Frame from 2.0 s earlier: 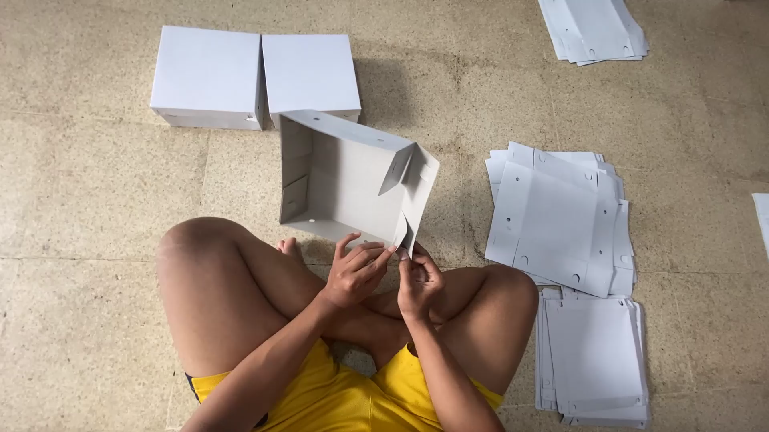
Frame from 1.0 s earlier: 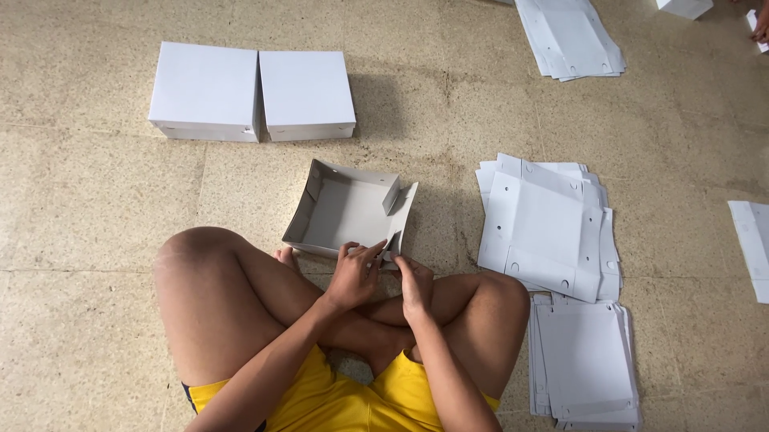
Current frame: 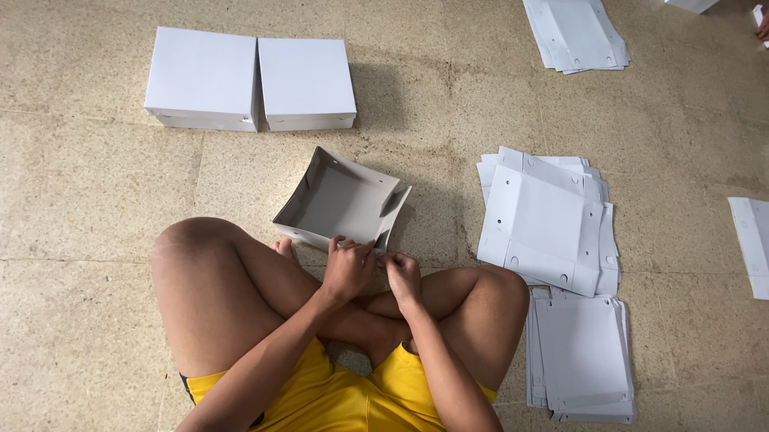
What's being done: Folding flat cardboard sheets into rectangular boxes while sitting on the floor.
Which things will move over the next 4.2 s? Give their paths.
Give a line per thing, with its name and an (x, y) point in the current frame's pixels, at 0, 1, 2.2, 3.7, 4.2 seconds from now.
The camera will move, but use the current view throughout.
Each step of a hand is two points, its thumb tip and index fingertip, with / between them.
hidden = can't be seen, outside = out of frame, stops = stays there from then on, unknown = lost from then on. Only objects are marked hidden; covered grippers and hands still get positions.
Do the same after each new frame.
open white cardboard box with grey inside: (341, 204) (344, 206) (343, 210) (364, 216) (348, 220)
left hand: (371, 252)/(374, 243) (373, 249)/(379, 245) (373, 262)/(371, 252) (348, 282)/(363, 270) (354, 272)/(366, 235)
right hand: (382, 255)/(379, 262) (385, 254)/(383, 259) (369, 264)/(371, 263) (401, 249)/(418, 221) (392, 257)/(398, 233)

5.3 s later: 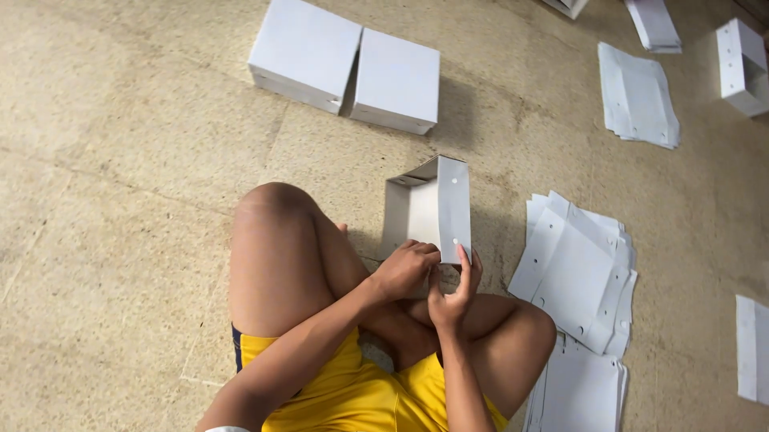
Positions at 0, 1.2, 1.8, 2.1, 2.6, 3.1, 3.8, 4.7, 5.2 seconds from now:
open white cardboard box with grey inside: (427, 214) (446, 204) (421, 199) (416, 197) (410, 204) (424, 201) stops
left hand: (433, 267)/(438, 268) (437, 261)/(450, 255) (447, 248)/(449, 247) (437, 248)/(441, 246) (422, 252)/(434, 239) (438, 251)/(444, 255) (437, 254)/(442, 251) (429, 256)/(436, 249) (436, 253)/(443, 247)
right hand: (435, 264)/(463, 244) (436, 256)/(497, 254) (436, 255)/(447, 249) (447, 254)/(449, 249) (455, 256)/(456, 253) (449, 256)/(448, 258) (448, 257)/(450, 263) (450, 264)/(453, 271) (447, 264)/(447, 263)

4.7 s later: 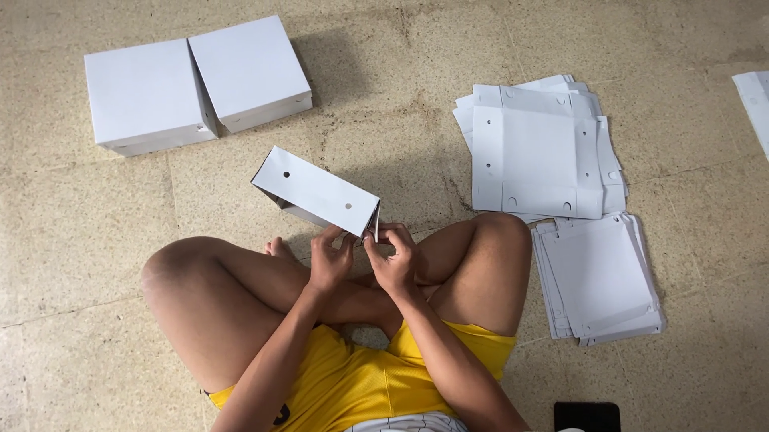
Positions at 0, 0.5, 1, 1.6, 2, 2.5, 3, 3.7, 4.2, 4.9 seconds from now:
open white cardboard box with grey inside: (316, 194) (314, 191) (316, 189) (309, 194) (309, 189) (321, 211) (325, 199) (325, 194) (344, 204) (354, 188)
left hand: (356, 232)/(359, 222) (358, 227)/(361, 218) (360, 227)/(359, 221) (354, 226)/(358, 223) (352, 226)/(359, 219) (364, 235)/(368, 215) (366, 233)/(365, 236) (366, 229)/(372, 221) (366, 244)/(369, 225) (324, 246)/(315, 226)
right hand: (368, 233)/(374, 238) (364, 235)/(364, 234) (371, 240)/(371, 237) (366, 238)/(367, 228) (366, 236)/(363, 228) (375, 244)/(389, 203) (372, 239)/(387, 211) (369, 238)/(375, 224) (385, 247)/(386, 238) (391, 224)/(389, 217)

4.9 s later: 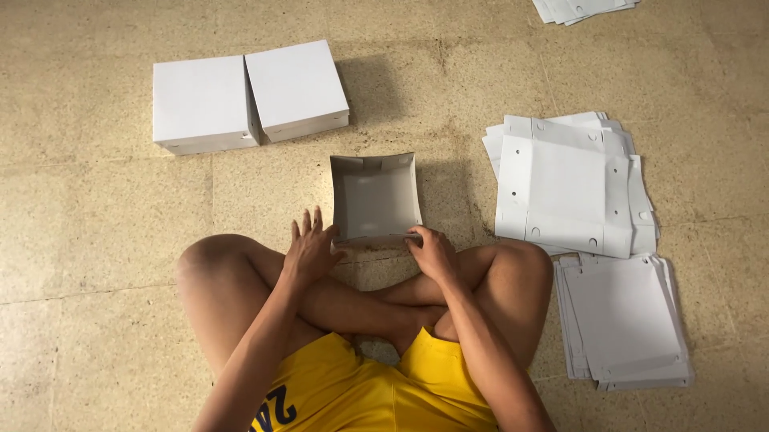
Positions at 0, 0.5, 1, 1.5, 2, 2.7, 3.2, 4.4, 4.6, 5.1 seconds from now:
open white cardboard box with grey inside: (376, 202) (374, 200) (373, 200) (372, 206) (371, 202) (370, 207) (369, 202) (352, 215) (360, 208) (368, 209)
left hand: (342, 255)/(336, 234) (339, 250)/(338, 249) (337, 252)/(321, 206) (342, 236)/(343, 219) (340, 250)/(332, 214) (341, 250)/(337, 224) (337, 244)/(336, 221) (342, 237)/(318, 221) (339, 240)/(321, 199) (332, 256)/(334, 224)
right hand: (409, 240)/(408, 233) (407, 246)/(409, 244) (403, 245)/(420, 211) (395, 239)/(395, 220) (396, 248)/(408, 218) (401, 244)/(409, 221) (402, 241)/(408, 221) (420, 241)/(418, 222) (406, 243)/(423, 204) (399, 250)/(399, 227)

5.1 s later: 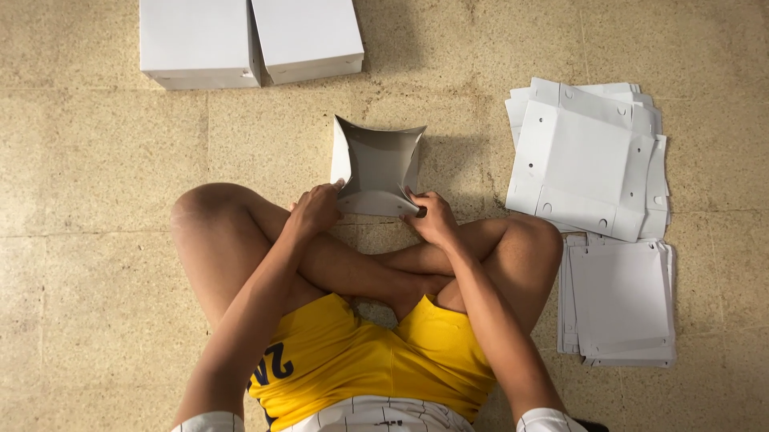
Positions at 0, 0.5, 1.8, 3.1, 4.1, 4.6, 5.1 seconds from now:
open white cardboard box with grey inside: (377, 169) (379, 165) (373, 173) (369, 160) (318, 144) (327, 133) (254, 129)
left hand: (335, 216)/(340, 182) (342, 217)/(345, 180) (344, 205)/(340, 185) (358, 207)/(335, 173) (342, 194)/(323, 159) (358, 209)/(344, 173) (336, 199)/(308, 172)
right hand: (407, 216)/(408, 192) (409, 208)/(411, 185) (400, 206)/(401, 202) (402, 212)/(408, 177) (357, 168)/(359, 148) (362, 166)/(370, 166) (298, 179)/(300, 153)

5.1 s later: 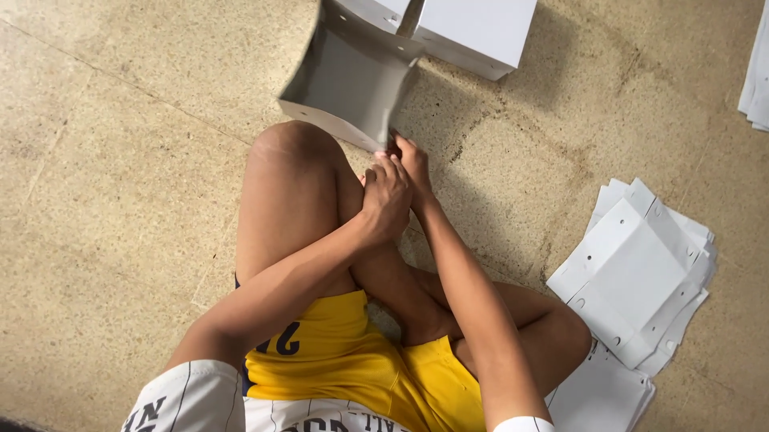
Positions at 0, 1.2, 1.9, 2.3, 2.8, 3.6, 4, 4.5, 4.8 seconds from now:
open white cardboard box with grey inside: (348, 74) (330, 71) stops
flat white cardboard lid sheet: (597, 401) (597, 401) (597, 401) (597, 401) (572, 415) (556, 418) (554, 423) outside outside
left hand: (406, 198)/(394, 158) (435, 246)/(430, 209) (553, 285)/(574, 258) (574, 425)/(605, 418) (507, 390)/(560, 417) (518, 415)/outside (515, 410)/(536, 424) outside (680, 421)/(686, 418)
right hand: (376, 156)/(390, 131) (451, 234)/(449, 222) (496, 369)/(497, 375) (469, 377)/(483, 363) (508, 387)/(501, 400) (510, 381)/(499, 387) (503, 378)/(496, 388) (496, 375)/(500, 365) (496, 372)/(495, 375)

